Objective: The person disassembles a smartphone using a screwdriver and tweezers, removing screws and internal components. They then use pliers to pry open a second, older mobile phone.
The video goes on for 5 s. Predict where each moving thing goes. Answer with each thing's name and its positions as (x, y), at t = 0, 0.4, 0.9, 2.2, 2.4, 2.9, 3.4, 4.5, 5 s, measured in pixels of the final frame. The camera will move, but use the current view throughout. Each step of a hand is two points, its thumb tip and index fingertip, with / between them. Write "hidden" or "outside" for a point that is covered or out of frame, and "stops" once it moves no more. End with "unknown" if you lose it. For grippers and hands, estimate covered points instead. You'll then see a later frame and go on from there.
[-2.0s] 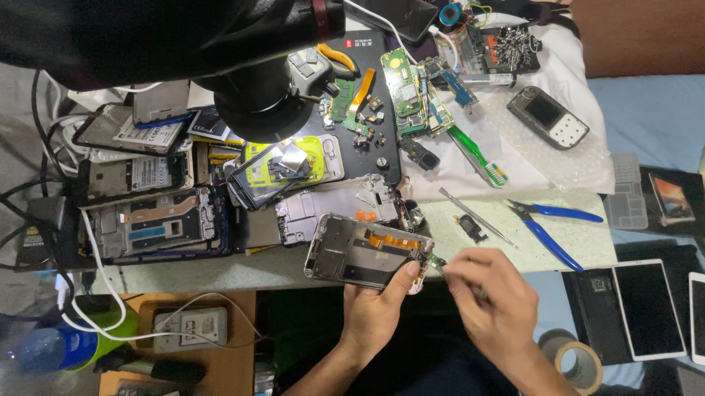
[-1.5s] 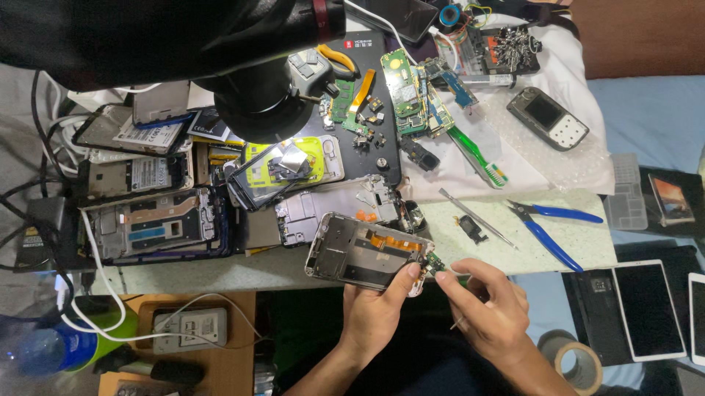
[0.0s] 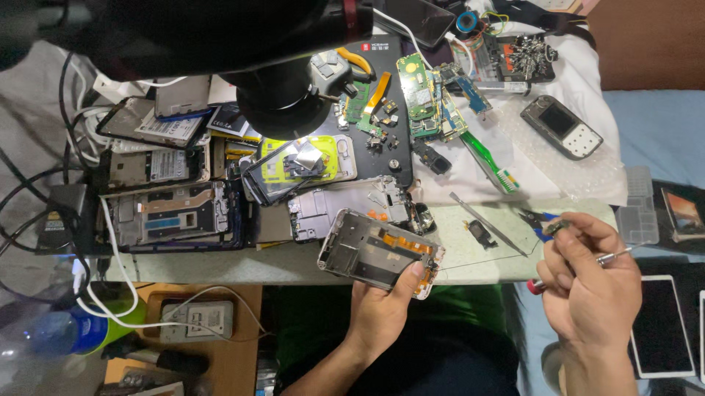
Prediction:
opened smartphone chassis: (381, 255) (383, 254) (383, 252) (387, 215) (333, 213) (316, 212) (328, 210) stops
small green circuit board with thin wire: (555, 228) (524, 97) (359, 80) hidden hidden hidden hidden hidden hidden
silver screwdriver with red cap: (588, 265) (573, 126) hidden (504, 258) (468, 259) (382, 261) (492, 227) hidden (509, 219)
left hand: (418, 266)/(420, 260) (421, 266)/(425, 258) (420, 265)/(421, 257) (376, 290)/(372, 277) (371, 287)/(360, 275) (370, 283)/(365, 275) (417, 308)/(415, 298) (513, 274)/(485, 181) (399, 304)/(382, 291)
right hand: (563, 233)/(571, 218) (535, 95)/(546, 84) (366, 77)/(373, 81) (458, 245)/(460, 229) (399, 231)/(387, 222) (357, 242)/(359, 219) (506, 226)/(501, 202) (488, 240)/(505, 178) (558, 122)/(598, 82)

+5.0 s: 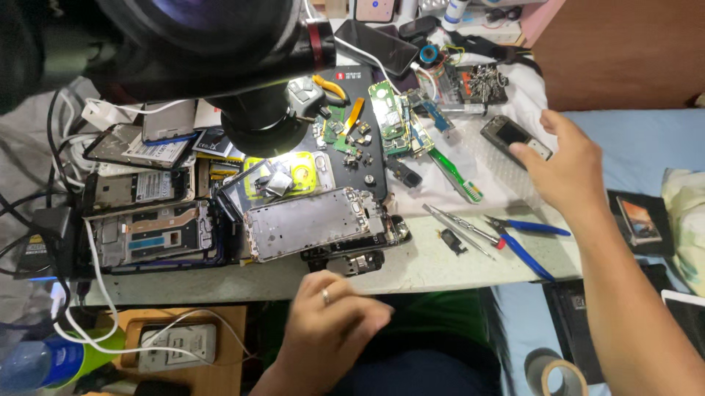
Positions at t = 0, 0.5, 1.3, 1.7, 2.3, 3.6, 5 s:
old black phone with white keypad area: (515, 143) (523, 134) (390, 276) (412, 266) (407, 271) (393, 248) (388, 256)
blue-handled pliers: (521, 236) (521, 236) (521, 236) (521, 236) (522, 235) (449, 315) (441, 322)
left hand: (377, 315)/(361, 302) (383, 345)/(383, 306) (368, 268)/(409, 248) (387, 237)/(434, 243) (381, 245)/(413, 220) (362, 226)/(391, 195) (363, 239)/(381, 202)
right hand: (513, 145)/(544, 111) (513, 150)/(540, 112) (411, 301)/(427, 253) (496, 239)/(499, 231) (523, 256)/(534, 240) (452, 332)/(465, 293) (441, 333)/(449, 302)

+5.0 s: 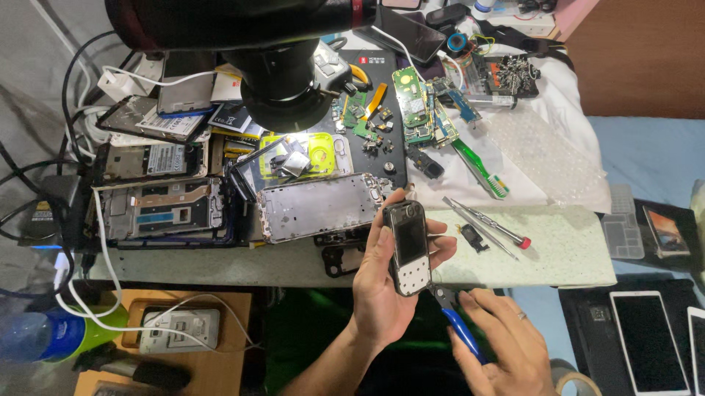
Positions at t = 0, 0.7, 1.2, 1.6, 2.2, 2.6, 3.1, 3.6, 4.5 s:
old black phone with white keypad area: (409, 247) (428, 233) (388, 256) (376, 263) (379, 265) (373, 265) (401, 294) (401, 314) (412, 331)
blue-handled pliers: (458, 321) (491, 333) (459, 316) (442, 316) (444, 313) (443, 313) (464, 255) (440, 274) (447, 313)
left hand: (382, 230)/(401, 193) (405, 199)/(426, 167) (348, 239)/(380, 199) (331, 256)/(362, 211) (336, 258)/(368, 215) (332, 266)/(360, 213) (323, 291)/(381, 263) (379, 284)/(408, 264) (395, 301)/(421, 281)
right hand: (457, 334)/(467, 302) (479, 336)/(493, 303) (452, 326)/(461, 288) (443, 327)/(447, 286) (438, 321)/(449, 285) (439, 328)/(451, 287) (442, 273)/(451, 246) (452, 301)/(464, 274) (451, 338)/(457, 299)

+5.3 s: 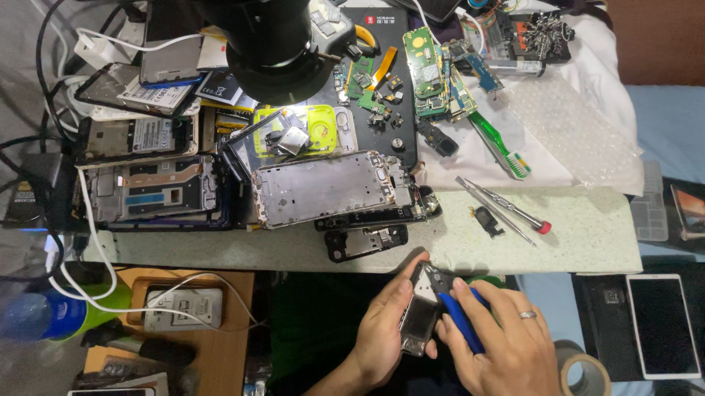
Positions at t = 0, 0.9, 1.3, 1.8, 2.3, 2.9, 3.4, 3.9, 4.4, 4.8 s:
blue-handled pliers: (459, 308) (478, 294) (470, 302) (465, 307) (465, 309) (471, 293) (474, 262) (469, 286) (457, 306) (454, 308)
right hand: (447, 323)/(460, 283) (471, 301)/(481, 275) (463, 316)/(482, 307) (457, 322)/(469, 281) (455, 316)/(466, 284) (465, 309)/(469, 273) (495, 272)/(464, 247) (474, 309)/(470, 266) (446, 324)/(463, 282) (445, 322)/(460, 283)

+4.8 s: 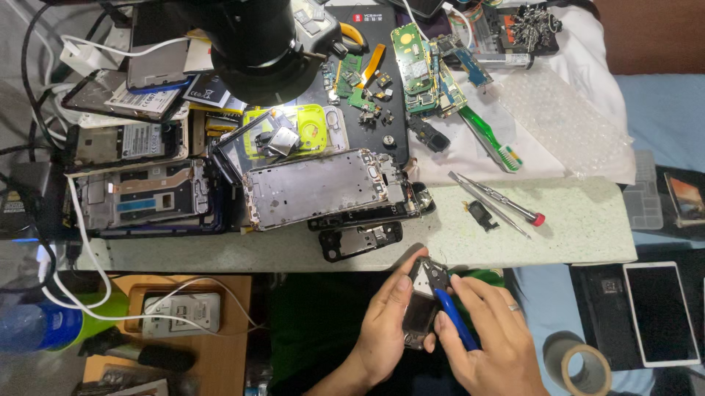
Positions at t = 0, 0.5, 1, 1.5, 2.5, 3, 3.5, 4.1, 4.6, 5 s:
old black phone with white keypad area: (420, 303) (422, 303) (420, 301) (419, 301) (419, 300) (420, 301) (421, 301) (419, 305) (415, 309) (400, 304)
blue-handled pliers: (451, 304) (456, 301) (459, 296) (453, 301) (453, 302) (458, 300) (454, 301) (456, 300) (469, 289) (470, 278)
right hand: (442, 318)/(456, 279) (448, 313)/(461, 278) (455, 308)/(462, 272) (445, 313)/(456, 273) (443, 311)/(456, 277) (446, 310)/(464, 274) (443, 309)/(458, 273) (448, 309)/(458, 276) (469, 303)/(469, 268) (482, 295)/(470, 261)

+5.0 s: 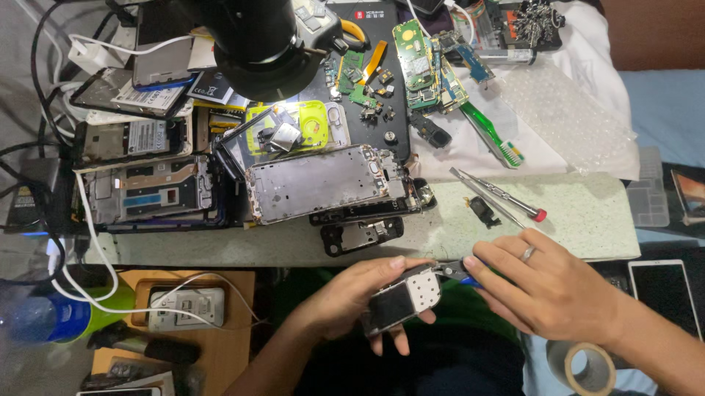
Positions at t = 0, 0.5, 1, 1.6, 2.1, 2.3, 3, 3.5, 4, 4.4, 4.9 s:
old black phone with white keypad area: (402, 300) (400, 258) (442, 262) (426, 279) (398, 262) (388, 260) (430, 271) (419, 266) (391, 264) (397, 263) (420, 288)
blue-handled pliers: (471, 275) (489, 286) (469, 326) (466, 270) (475, 273) (474, 292) (462, 289) (488, 269) (482, 299) (481, 320) (461, 323)
left hand: (398, 262)/(435, 261) (396, 277)/(382, 204) (433, 216)/(472, 206) (384, 254)/(422, 215) (409, 291)/(392, 223) (388, 279)/(389, 214) (395, 246)/(461, 237) (419, 303)/(410, 223) (353, 262)/(382, 212) (365, 245)/(389, 199) (389, 239)/(464, 230)
right hand: (484, 291)/(472, 258) (487, 304)/(481, 264) (469, 342)/(466, 295) (460, 279)/(470, 247) (469, 286)/(478, 254) (472, 309)/(473, 272) (457, 297)/(467, 264) (483, 278)/(490, 250) (478, 316)/(475, 280) (479, 340)/(472, 300) (456, 330)/(459, 293)

